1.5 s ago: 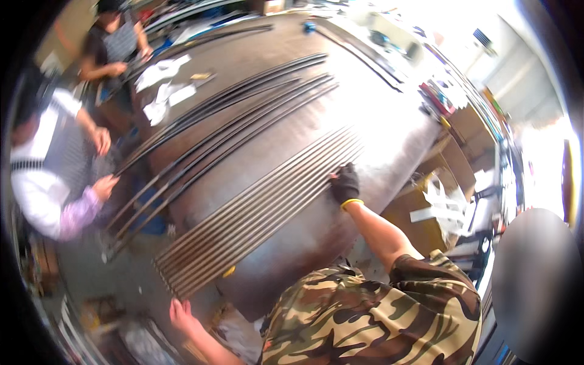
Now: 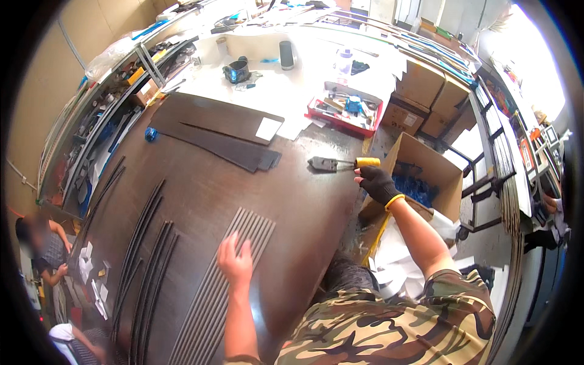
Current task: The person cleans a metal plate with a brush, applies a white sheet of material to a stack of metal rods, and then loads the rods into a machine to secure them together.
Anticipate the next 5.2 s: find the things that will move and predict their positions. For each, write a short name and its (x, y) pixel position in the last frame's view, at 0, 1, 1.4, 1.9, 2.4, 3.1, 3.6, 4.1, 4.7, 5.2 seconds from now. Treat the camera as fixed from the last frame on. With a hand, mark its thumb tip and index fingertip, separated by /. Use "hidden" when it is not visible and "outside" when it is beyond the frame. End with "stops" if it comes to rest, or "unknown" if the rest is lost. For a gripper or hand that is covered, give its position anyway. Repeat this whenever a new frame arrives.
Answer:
left hand: (245, 243)/(236, 234) (273, 144)/(265, 133) (273, 140)/(271, 124) (273, 135)/(276, 121) (272, 132)/(274, 119) (275, 132)/(273, 120) (274, 133)/(272, 120) (274, 127)/(264, 117) (268, 130)/(260, 122) (268, 125)/(258, 118)
right hand: (357, 180)/(358, 174) (306, 137)/(302, 134) (293, 132)/(288, 129) (290, 130)/(287, 130) (292, 130)/(282, 123) (287, 126)/(287, 128) (287, 128)/(288, 130) (285, 131)/(279, 129) (272, 125)/(266, 118) (270, 122)/(264, 120)

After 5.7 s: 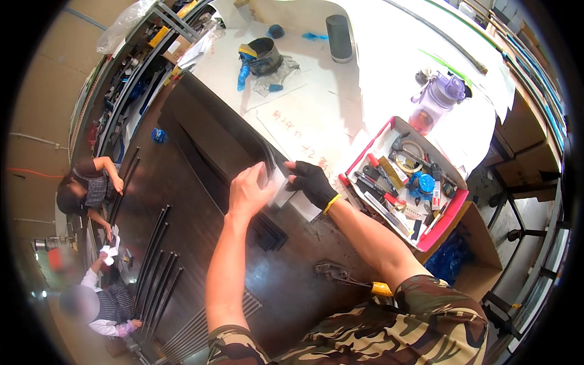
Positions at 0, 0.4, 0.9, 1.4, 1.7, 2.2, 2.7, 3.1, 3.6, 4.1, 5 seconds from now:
long black sheet with white patch: (221, 130) (218, 127) (88, 88) (197, 167) (210, 188) (149, 328) (214, 364) (241, 346) (242, 340) (243, 337) (246, 335)
left hand: (269, 182)/(262, 162) (267, 179)/(250, 159) (42, 116)/(38, 98) (258, 257)/(256, 250) (186, 298)/(193, 270) (126, 328)/(111, 321) outside (230, 364)/(232, 358) (227, 358)/(227, 355) (228, 357)/(228, 354) outside
right hand: (290, 178)/(286, 164) (285, 186)/(279, 183) (286, 185)/(280, 176) (246, 170)/(239, 188) (225, 180)/(226, 178) (252, 360)/(225, 330) (246, 342)/(240, 332) (302, 310)/(302, 302) (290, 311)/(290, 298) (286, 312)/(285, 301) (260, 272)/(254, 262)

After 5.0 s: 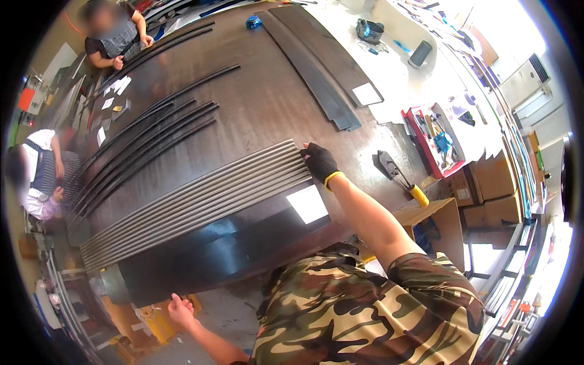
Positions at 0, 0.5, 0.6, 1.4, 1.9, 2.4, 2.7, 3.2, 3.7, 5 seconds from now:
blue-handled brush with yellow bristles: (364, 29) (364, 29) (364, 29) (365, 26) (364, 27) (366, 28) (369, 30) (377, 26) (385, 33) (395, 51)
left hand: (171, 293)/(178, 298) (182, 248)/(180, 250) (227, 218)/(221, 217) (283, 111)/(274, 102) (283, 108)/(274, 102) (280, 104)/(272, 100) (346, 66)/(348, 57) (360, 68)/(355, 64) (354, 56)/(353, 50) (346, 167)/(335, 154)
right hand: (307, 157)/(303, 146) (313, 156)/(307, 148) (355, 133)/(353, 123) (366, 37)/(365, 29) (365, 29)/(363, 29) (369, 30)/(366, 30) (372, 32)/(369, 32) (381, 24)/(379, 21) (384, 31)/(386, 37) (395, 52)/(395, 56)

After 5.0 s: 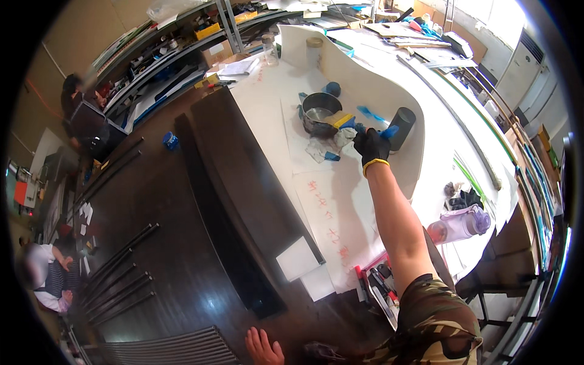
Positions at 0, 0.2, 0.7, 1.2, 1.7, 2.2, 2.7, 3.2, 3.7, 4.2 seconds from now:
blue-handled brush with yellow bristles: (360, 128) (361, 130) (348, 130) (358, 114) (346, 116) (374, 143) (199, 340) outside outside (152, 350)
left hand: (277, 343)/(263, 332) (277, 342)/(263, 331) (277, 342)/(264, 331) (278, 341)/(263, 329) (279, 341)/(264, 328) (287, 332)/(273, 321) outside outside outside/(123, 361) outside/(124, 361)
right hand: (360, 129)/(362, 133) (363, 129)/(361, 134) (353, 137)/(349, 133) (355, 121)/(361, 122) (352, 122)/(347, 117) (380, 148)/(378, 144) (209, 354)/(210, 338) outside outside (157, 354)/(160, 354)

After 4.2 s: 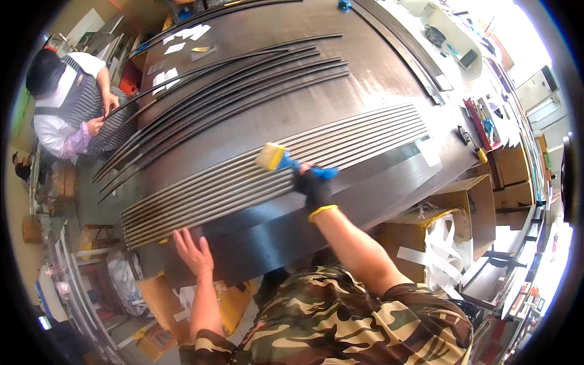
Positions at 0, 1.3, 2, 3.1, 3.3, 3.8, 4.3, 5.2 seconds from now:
blue-handled brush with yellow bristles: (294, 164) (409, 129) (224, 196) (314, 181) (416, 152) (339, 192) (279, 203) (413, 159)
right hand: (306, 165)/(308, 168) (411, 130)/(411, 134) (239, 194)/(236, 193) (328, 177)/(326, 184) (425, 153)/(421, 158) (343, 206)/(337, 196) (288, 206)/(289, 205) (415, 167)/(415, 161)

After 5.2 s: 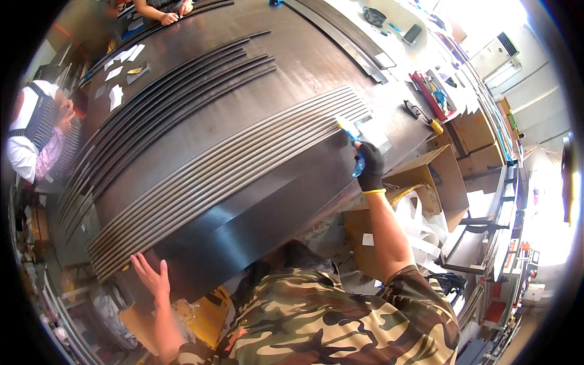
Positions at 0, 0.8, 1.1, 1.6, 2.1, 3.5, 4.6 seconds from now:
blue-handled brush with yellow bristles: (353, 143) (203, 236) (173, 239) (262, 177) (351, 125) (170, 238) (233, 167)
right hand: (356, 151)/(355, 144) (211, 249)/(204, 242) (192, 246)/(189, 238) (274, 171)/(278, 180) (356, 126)/(356, 131) (188, 241)/(179, 239) (261, 155)/(265, 161)

